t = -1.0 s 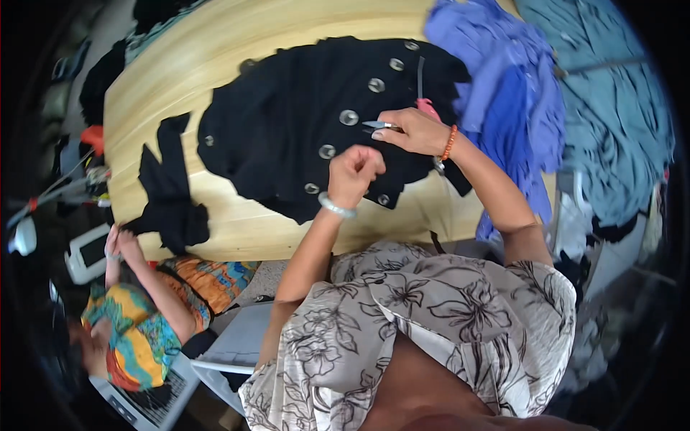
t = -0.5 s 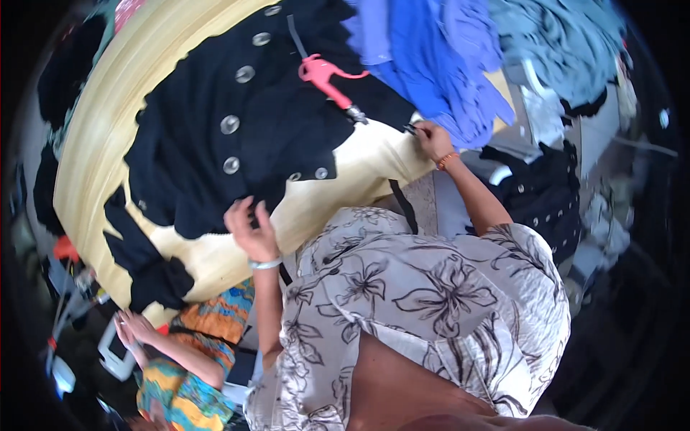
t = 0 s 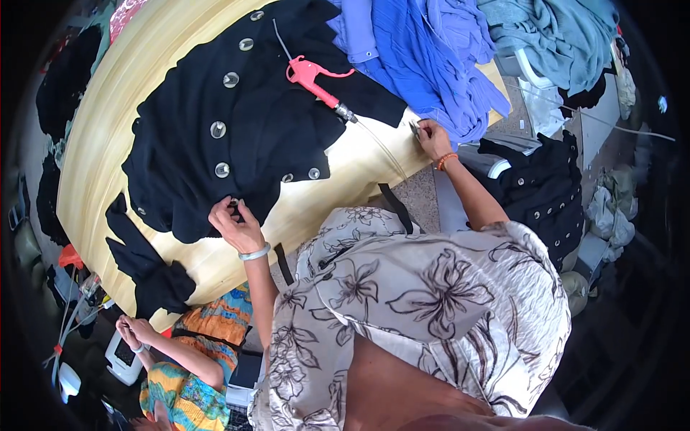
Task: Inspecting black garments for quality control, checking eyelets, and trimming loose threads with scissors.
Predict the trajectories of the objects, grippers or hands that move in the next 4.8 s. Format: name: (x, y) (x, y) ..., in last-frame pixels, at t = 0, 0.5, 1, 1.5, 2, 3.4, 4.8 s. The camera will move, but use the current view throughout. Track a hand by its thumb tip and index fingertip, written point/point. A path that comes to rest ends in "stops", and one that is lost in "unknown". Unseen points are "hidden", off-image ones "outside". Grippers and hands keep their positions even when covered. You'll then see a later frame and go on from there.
pink air blow gun: (308, 75) (308, 75) (320, 62) (313, 194) (302, 196) (328, 126) (336, 62)
left hand: (239, 203)/(229, 197) (240, 202)/(234, 203) (244, 201)/(234, 202) (245, 193)/(241, 191) (240, 182)/(227, 174) (247, 84)/(245, 74) (274, 37)/(270, 34)
right hand: (419, 129)/(417, 126) (390, 115)/(389, 105) (330, 73)/(329, 47) (324, 193)/(317, 176) (315, 198)/(301, 177) (327, 137)/(329, 114) (330, 75)/(342, 69)

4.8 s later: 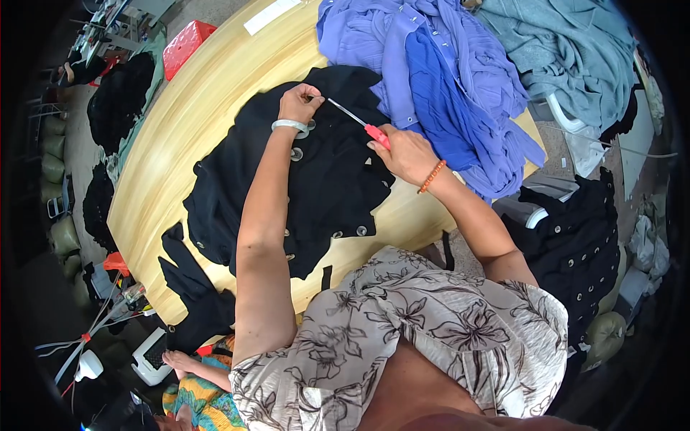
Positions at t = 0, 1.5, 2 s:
black garment with metal buttons: (302, 172) (256, 214) (264, 209)
pink air blow gun: (376, 135) (310, 176) (311, 184)
left hand: (320, 100)/(316, 97) (166, 246)/(159, 240) (269, 267)/(260, 257)
right hand: (372, 145)/(382, 137) (317, 200)/(320, 189) (320, 207)/(319, 192)

